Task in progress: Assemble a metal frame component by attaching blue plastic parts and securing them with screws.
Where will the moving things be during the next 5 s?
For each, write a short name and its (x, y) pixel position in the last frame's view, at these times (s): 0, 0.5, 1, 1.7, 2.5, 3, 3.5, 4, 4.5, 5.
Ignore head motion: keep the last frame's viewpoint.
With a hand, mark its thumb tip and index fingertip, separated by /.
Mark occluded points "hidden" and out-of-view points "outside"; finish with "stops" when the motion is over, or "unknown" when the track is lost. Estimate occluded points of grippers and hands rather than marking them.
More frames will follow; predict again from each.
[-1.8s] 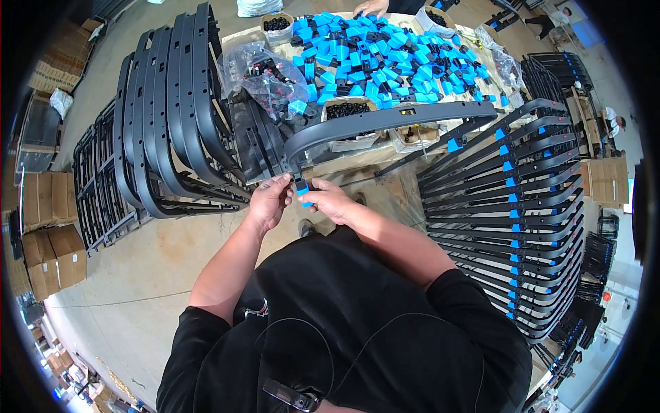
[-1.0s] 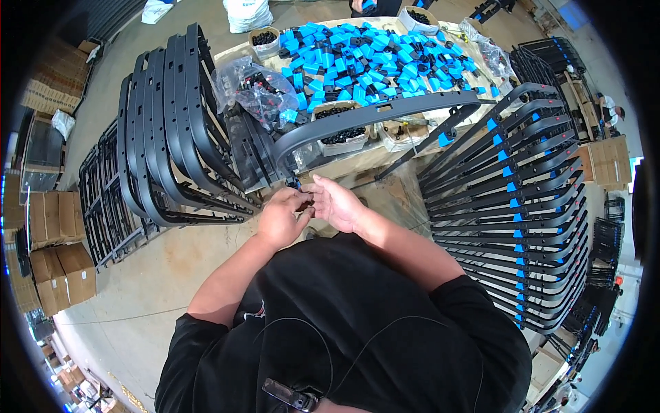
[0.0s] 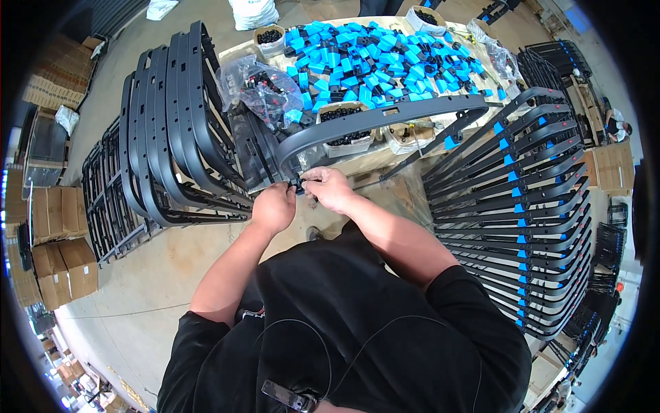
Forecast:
dark gray U-shaped metal frame with blue fittings: (375, 118) (375, 119) (373, 119) (373, 119) (378, 124) (373, 138) (378, 112) stops
silver ratchet wrench: hidden hidden hidden hidden hidden hidden (348, 183) (356, 209) (363, 220) (368, 224)
yellow and black T-handle wrench: hidden hidden hidden hidden hidden (401, 116) (330, 188) (267, 211) (272, 206) (270, 196)
left hand: (292, 189)/(286, 194) (293, 189)/(286, 196) (292, 190)/(286, 196) (292, 189)/(285, 196) (289, 191)/(282, 197) (286, 194)/(280, 199) (336, 195)/(333, 182) (265, 196)/(263, 190) (270, 187)/(269, 188) (271, 191)/(270, 187)
right hand: (303, 184)/(302, 180) (300, 172)/(306, 187) (306, 163)/(308, 189) (298, 175)/(300, 178) (394, 129)/(395, 124) (406, 136)/(403, 133) (353, 202)/(345, 195) (354, 224)/(352, 214) (360, 236)/(359, 227) (364, 239)/(364, 230)

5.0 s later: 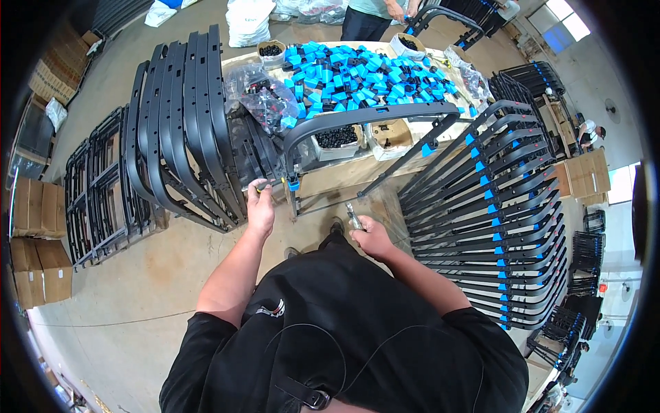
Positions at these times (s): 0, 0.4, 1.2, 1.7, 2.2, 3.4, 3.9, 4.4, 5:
silver ratchet wrench: (355, 220) (324, 202) (299, 212) (294, 188) (292, 206) (294, 209) (300, 200) (302, 199) (303, 208)
yellow and black T-handle wrench: (263, 194) (268, 204) (264, 205) (263, 204) (259, 205) (259, 206) (265, 200) (267, 206) (268, 207)
right hand: (352, 233)/(351, 227) (317, 206)/(321, 203) (292, 194)/(292, 199) (292, 201)/(293, 204) (285, 200)/(284, 206) (288, 202)/(287, 205) (296, 206)/(298, 211) (299, 206)/(306, 197) (295, 206)/(303, 196)

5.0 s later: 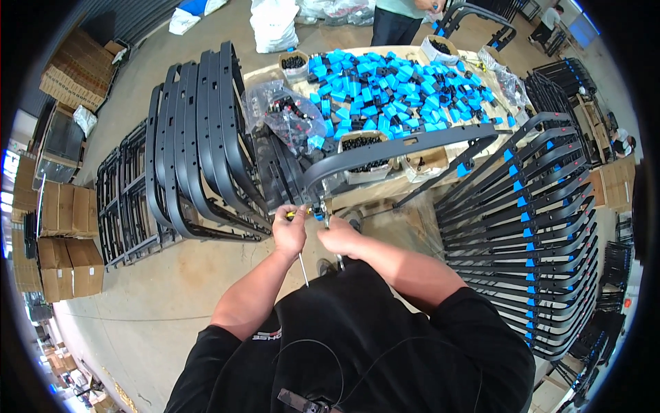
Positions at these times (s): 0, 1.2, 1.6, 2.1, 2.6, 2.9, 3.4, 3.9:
silver ratchet wrench: (331, 233) (333, 230) (359, 208) (416, 218) (454, 186) (436, 178) (449, 190) (463, 189)
yellow and black T-handle wrench: (295, 231) (296, 218) (293, 219) (303, 237) (467, 193) (470, 186) (473, 163) (466, 165)
left hand: (302, 207)/(298, 211) (315, 224)/(307, 222) (312, 215)/(307, 215) (313, 241)/(309, 239) (460, 198)/(448, 187) (450, 182)/(444, 181) (460, 176)/(451, 174) (470, 179)/(464, 178)
right hand: (323, 232)/(331, 220) (328, 243)/(337, 229) (350, 219)/(350, 218) (418, 228)/(416, 218) (465, 186)/(452, 183) (470, 186)/(461, 180) (477, 157)/(472, 160) (474, 157)/(464, 162)

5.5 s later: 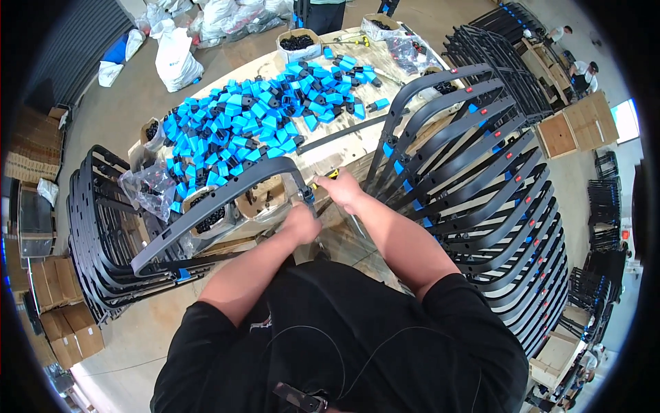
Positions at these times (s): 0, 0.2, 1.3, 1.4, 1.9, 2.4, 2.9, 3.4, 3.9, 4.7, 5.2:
dark gray U-shaped metal frame with blue fittings: (217, 198) (217, 198) (217, 198) (217, 198) (217, 198) (217, 198) (217, 198) (217, 198) (217, 198) (226, 207) (227, 221)
silver ratchet wrench: (307, 215) (306, 213) (319, 221) (319, 222) (320, 221) (322, 218) (318, 222) (269, 215) (248, 280) hidden hidden
yellow and black T-handle wrench: (336, 187) (336, 188) (340, 188) (338, 187) (340, 186) (340, 185) (334, 182) (337, 184) (297, 212) (264, 192) (264, 192)
left hand: (318, 220)/(312, 218) (308, 196)/(313, 203) (323, 214)/(318, 212) (325, 218)/(314, 214) (326, 219)/(314, 216) (329, 216)/(308, 209) (322, 216)/(307, 211) (263, 210)/(256, 205) (242, 269)/(244, 265) (193, 270)/(187, 270) (199, 278)/(199, 284)
right hand: (317, 180)/(329, 176) (314, 184)/(327, 181) (318, 179)/(330, 177) (318, 180)/(328, 180) (317, 180)/(332, 177) (326, 203)/(331, 202) (333, 208)/(342, 204) (319, 187)/(335, 166) (276, 213)/(281, 201) (309, 194)/(325, 185) (310, 206)/(318, 203)

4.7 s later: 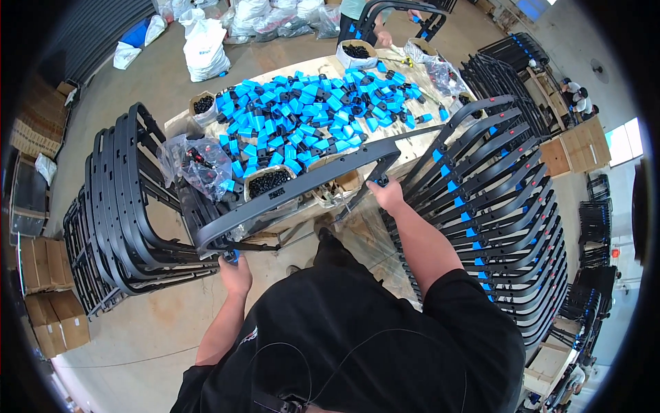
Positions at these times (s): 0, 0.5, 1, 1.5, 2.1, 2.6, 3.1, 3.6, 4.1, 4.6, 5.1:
dark gray U-shaped metal frame with blue fittings: (299, 186) (302, 199) (300, 199) (305, 205) (311, 203) (307, 217) (306, 205) (288, 200) (288, 200) (288, 200) (292, 191)
red and black plastic button: hidden hidden hidden hidden hidden hidden hidden hidden (196, 162) (199, 154) (268, 186)
left hand: (241, 253)/(230, 254) (244, 263)/(242, 270) (243, 260)/(240, 269) (244, 260)/(234, 261) (245, 250)/(241, 245) (248, 258)/(237, 248) (248, 255)/(239, 249) (205, 266)/(199, 257) (194, 164)/(196, 161) (196, 159)/(191, 152) (267, 197)/(264, 186)
right hand: (370, 186)/(381, 181) (373, 196)/(377, 195) (379, 191)/(389, 195) (376, 199)/(383, 195) (381, 196)/(389, 187) (365, 191)/(369, 183) (410, 154)/(412, 139) (263, 147)/(265, 141) (257, 157)/(260, 151) (258, 152)/(260, 144) (265, 142)/(269, 137)

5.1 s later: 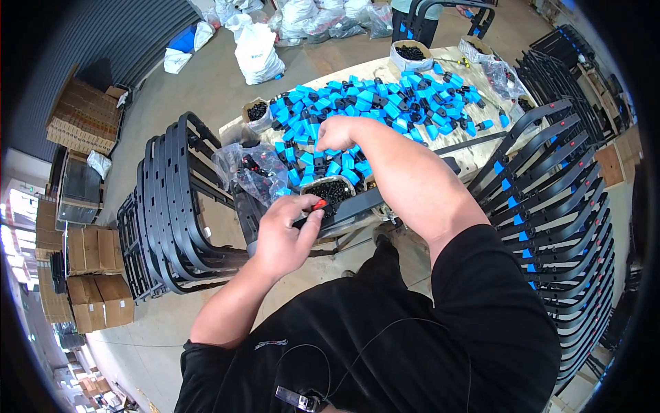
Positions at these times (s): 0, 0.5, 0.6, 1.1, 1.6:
dark gray U-shaped metal frame with blue fittings: (345, 209) (350, 208) (350, 208) (348, 206) (364, 277)
red and black plastic button: (319, 205) (328, 210) (330, 213) (331, 213) (361, 268)
left hand: (317, 217)/(315, 206) (325, 228)/(323, 208) (325, 231)/(325, 210) (329, 232)/(316, 208) (319, 279)/(312, 254)
right hand: (320, 153)/(325, 147) (319, 152)/(330, 148) (318, 152)/(331, 150) (326, 145)/(332, 140) (352, 215)/(358, 204)

